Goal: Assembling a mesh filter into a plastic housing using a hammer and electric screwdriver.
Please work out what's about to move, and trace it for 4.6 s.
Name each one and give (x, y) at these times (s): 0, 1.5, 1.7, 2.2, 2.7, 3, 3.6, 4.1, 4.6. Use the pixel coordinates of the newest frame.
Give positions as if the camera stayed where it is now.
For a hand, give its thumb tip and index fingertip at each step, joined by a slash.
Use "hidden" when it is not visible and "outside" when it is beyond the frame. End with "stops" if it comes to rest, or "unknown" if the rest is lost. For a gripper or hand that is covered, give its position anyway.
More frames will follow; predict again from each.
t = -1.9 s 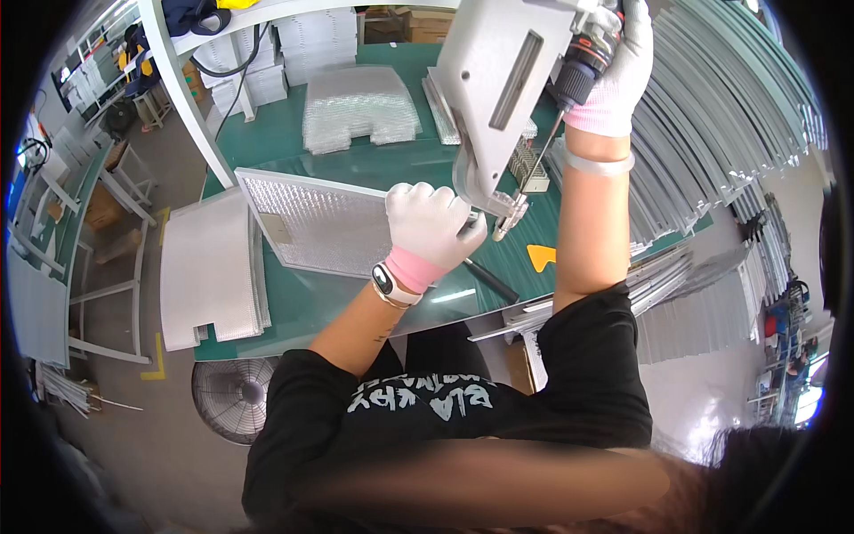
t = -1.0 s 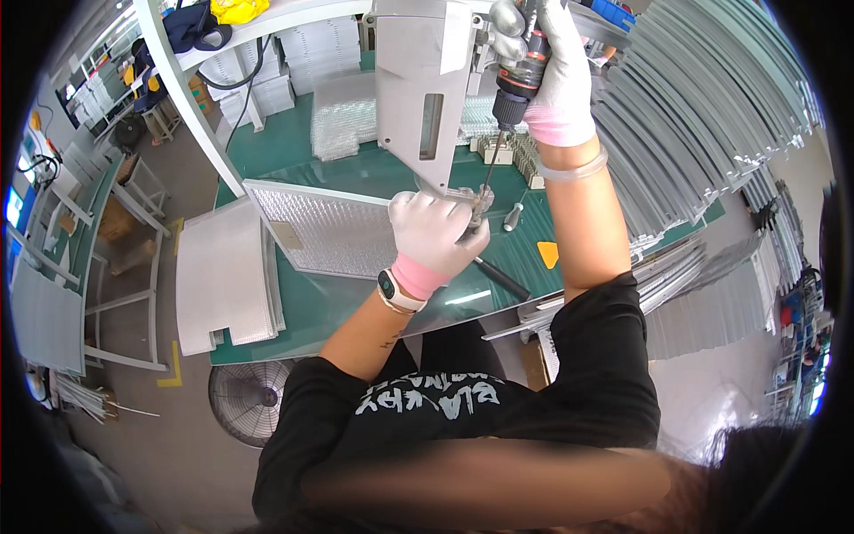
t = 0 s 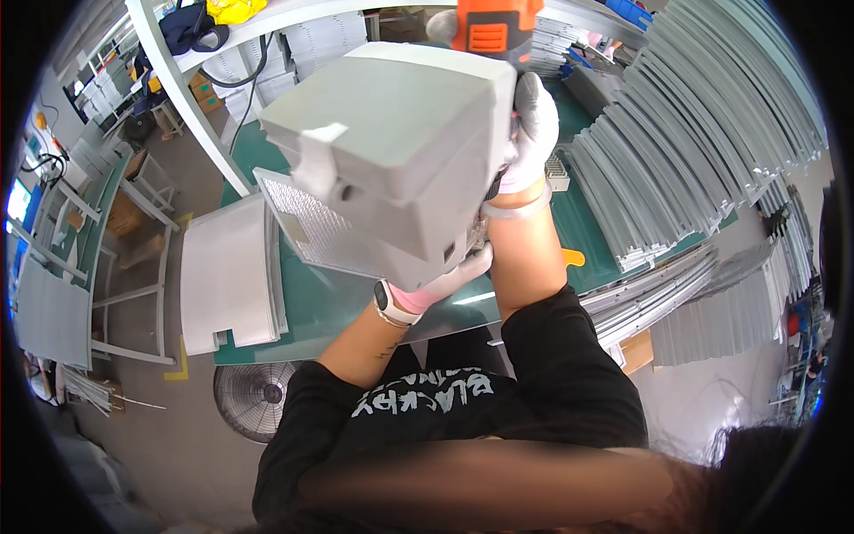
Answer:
orange electric screwdriver with grey screw feeder: (494, 51) (557, 162) (546, 167) (517, 216) (529, 228) (529, 92) (567, 14) stops
framed mesh filter: (320, 234) (478, 371) (478, 373) (481, 378) (529, 380) (454, 378) (418, 309) (614, 376) (597, 393)
left hand: (475, 246)/(474, 231) (452, 358)/(452, 340) (452, 363)/(452, 343) (460, 366)/(460, 345) (462, 373)/(458, 339) (442, 336)/(428, 326) (437, 203)/(413, 198) (281, 309)/(244, 294) (247, 305)/(214, 296)
right hand: (541, 73)/(445, 32) (579, 195)/(512, 128) (564, 201)/(498, 120) (528, 273)/(457, 193) (551, 271)/(466, 227) (528, 116)/(497, 66) (515, 168)/(507, 113) (664, 389)/(657, 391) (610, 440)/(600, 446)

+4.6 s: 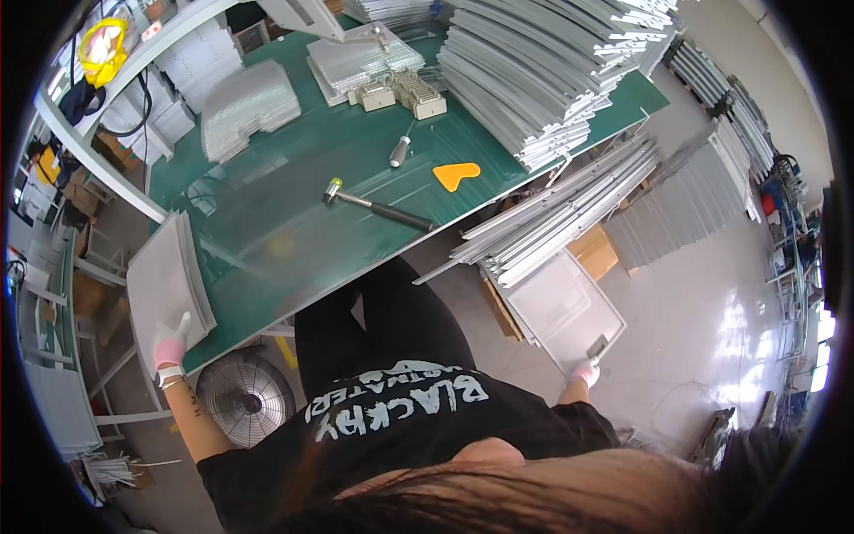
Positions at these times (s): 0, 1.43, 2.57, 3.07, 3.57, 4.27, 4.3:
framed mesh filter: (563, 310) (518, 278) stops
fine notched mesh sheet: (163, 287) (134, 262) (264, 233) (269, 225) (283, 232) stops
coarse notched mesh sheet: (248, 104) (248, 104) (241, 94) (242, 172) (272, 223) stops
left hand: (188, 316)/(163, 320) (162, 301)/(161, 308) (212, 102)/(193, 96) (206, 229)/(201, 207) (269, 276)/(235, 263) stops
right hand: (598, 356)/(590, 364) (542, 243)/(550, 227) (318, 248)/(310, 222) (358, 166)/(346, 154) (348, 238)/(347, 192) (349, 243)/(344, 212) (349, 242)/(343, 212)

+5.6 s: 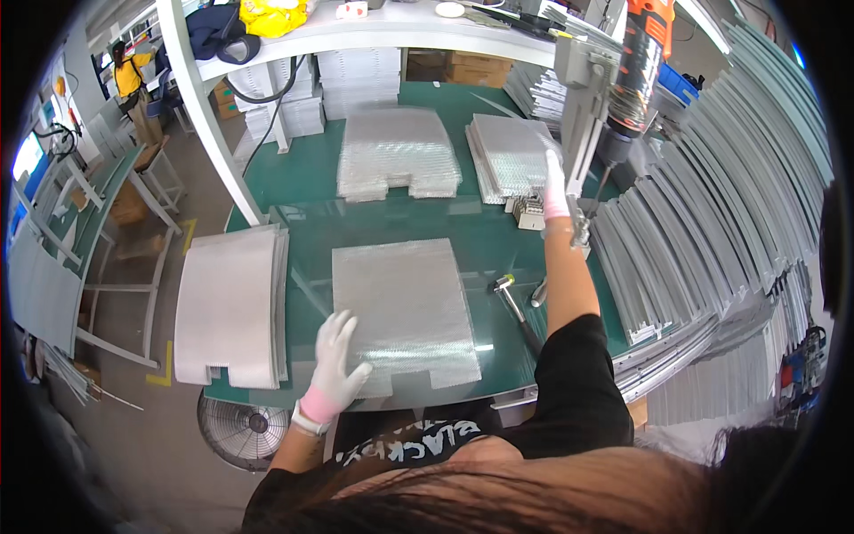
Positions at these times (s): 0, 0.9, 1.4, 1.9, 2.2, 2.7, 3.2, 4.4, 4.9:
shiny notched mesh sheet: (515, 151) (397, 308) (399, 308) (396, 316) (406, 345) (404, 341) (411, 345) (428, 352) (432, 363)
beige plastic latch: hidden hidden hidden hidden (520, 210) (464, 354) (426, 422) (462, 419) (465, 421)
left hand: (365, 366)/(350, 320) (374, 365)/(341, 327) (372, 367)/(343, 330) (366, 370)/(341, 327) (381, 398)/(363, 360) (390, 415)/(399, 414) (394, 413)/(405, 413) (455, 399)/(470, 364) (463, 407)/(473, 376)
right hand: (546, 156)/(561, 151) (461, 360)/(478, 316) (457, 362)/(469, 327) (502, 262)/(506, 254) (518, 227)/(526, 209) (470, 356)/(473, 342) (432, 419)/(422, 418) (478, 407)/(461, 407) (477, 402)/(469, 402)

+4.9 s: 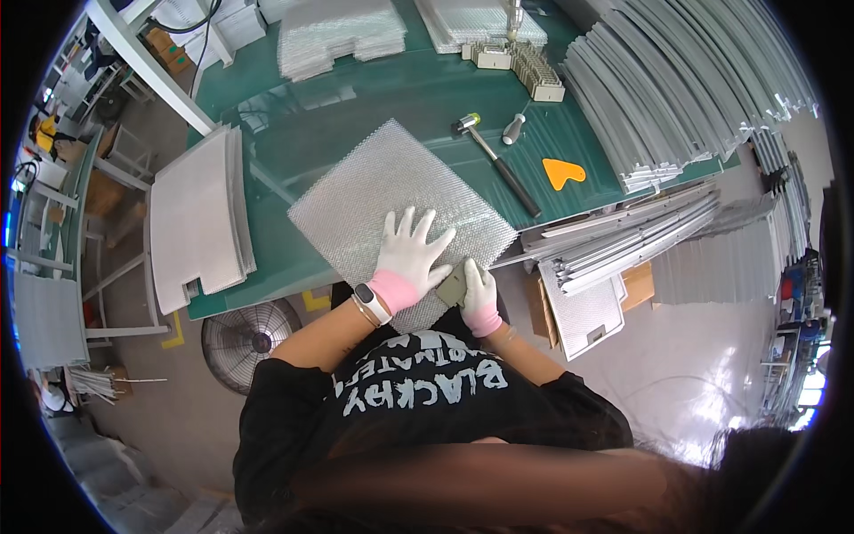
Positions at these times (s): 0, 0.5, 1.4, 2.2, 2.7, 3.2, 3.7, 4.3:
shiny notched mesh sheet: (400, 216) (402, 215) (380, 162) (380, 162) (373, 160) (361, 162) (349, 143) (349, 143)
beige plastic latch: (454, 286) (450, 283) (399, 221) (399, 221) (389, 221) (352, 237) (354, 227) (354, 227)
bendable aluminium frame strip: hidden hidden (437, 272) (471, 211) (455, 212) (458, 207) (438, 196) (460, 216)
left hand: (447, 267)/(451, 229) (442, 265)/(450, 232) (386, 284)/(414, 273) (339, 258)/(303, 233) (336, 172)/(313, 154) (406, 212)/(420, 212) (411, 161)/(422, 155) (417, 196)/(435, 190)
right hand: (464, 264)/(456, 265) (459, 260)/(451, 261) (451, 304)/(431, 311) (451, 133)/(456, 132) (433, 172)/(443, 162) (461, 237)/(467, 203) (443, 213)/(438, 188) (426, 166)/(430, 166)

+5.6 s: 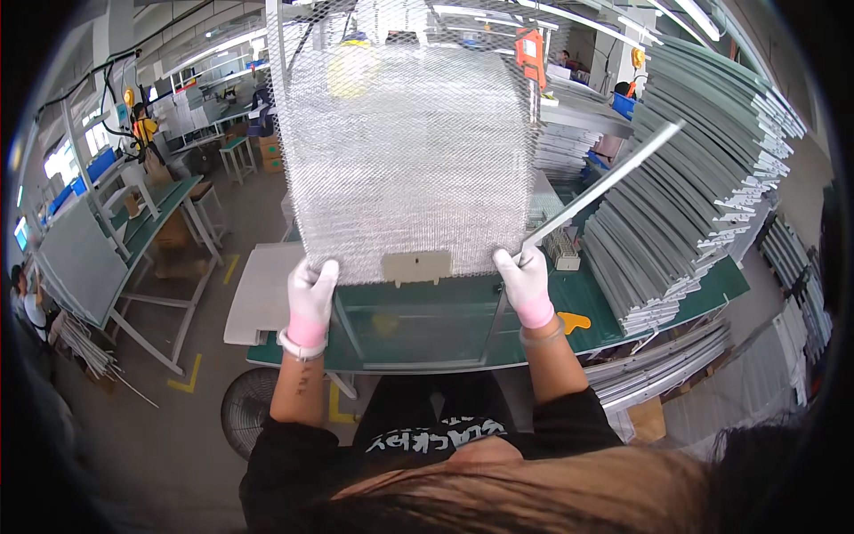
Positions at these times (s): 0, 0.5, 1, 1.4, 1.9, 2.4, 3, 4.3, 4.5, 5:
shiny notched mesh sheet: (407, 147) (419, 172) (425, 261) (424, 299) (428, 295) (427, 393) (425, 300) (418, 282) (417, 278) (419, 289)
beige plastic latch: (416, 266) (422, 268) (422, 319) (419, 342) (424, 345) (429, 349) hidden (419, 331) (417, 329) (417, 319)
bendable aluminium frame strip: (507, 294) (501, 281) (507, 285) (511, 290) (507, 274) (503, 356) (504, 280) (503, 261) (499, 261) (496, 281)
left hand: (332, 265)/(335, 256) (356, 272)/(355, 267) (350, 269)/(351, 248) (356, 305)/(354, 288) (351, 297)/(353, 290) (411, 376)/(423, 357) (347, 310)/(347, 320) (348, 260)/(345, 254) (348, 250)/(347, 240) (340, 285)/(337, 271)
right hand: (493, 253)/(503, 268) (487, 266)/(487, 265) (498, 260)/(501, 260) (489, 291)/(489, 283) (511, 262)/(508, 261) (533, 403)/(528, 390) (517, 291)/(508, 288) (447, 327)/(492, 283) (438, 336)/(478, 297) (504, 255)/(504, 254)

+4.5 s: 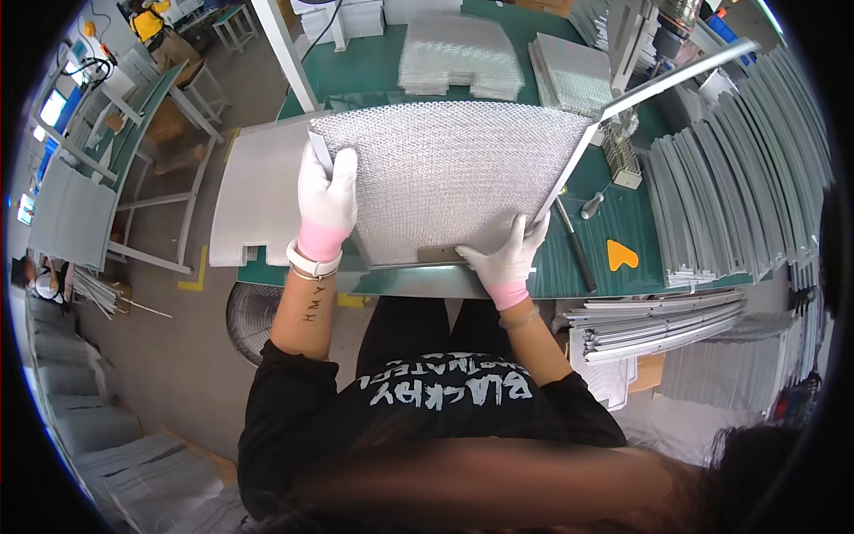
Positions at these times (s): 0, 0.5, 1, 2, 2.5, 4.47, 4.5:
shiny notched mesh sheet: (447, 180) (452, 212) (458, 346) (451, 212) (455, 228) hidden hidden
beige plastic latch: (442, 254) (446, 262) (442, 272) (439, 263) (443, 256) hidden hidden
bendable aluminium frame strip: (563, 180) (565, 228) (547, 294) (555, 231) (559, 233) (532, 264) (534, 265)
left hand: (348, 150)/(346, 134) (336, 207)/(331, 186) (383, 290)/(391, 277) (378, 258)/(373, 235) (334, 229)/(336, 220) (324, 171)/(302, 150) (323, 172)/(304, 153)
right hand: (465, 248)/(523, 213) (578, 183)/(578, 181) (581, 361)/(574, 341) (578, 180)/(580, 184) (576, 207)/(613, 181) (466, 180)/(426, 152) (456, 177)/(423, 149)

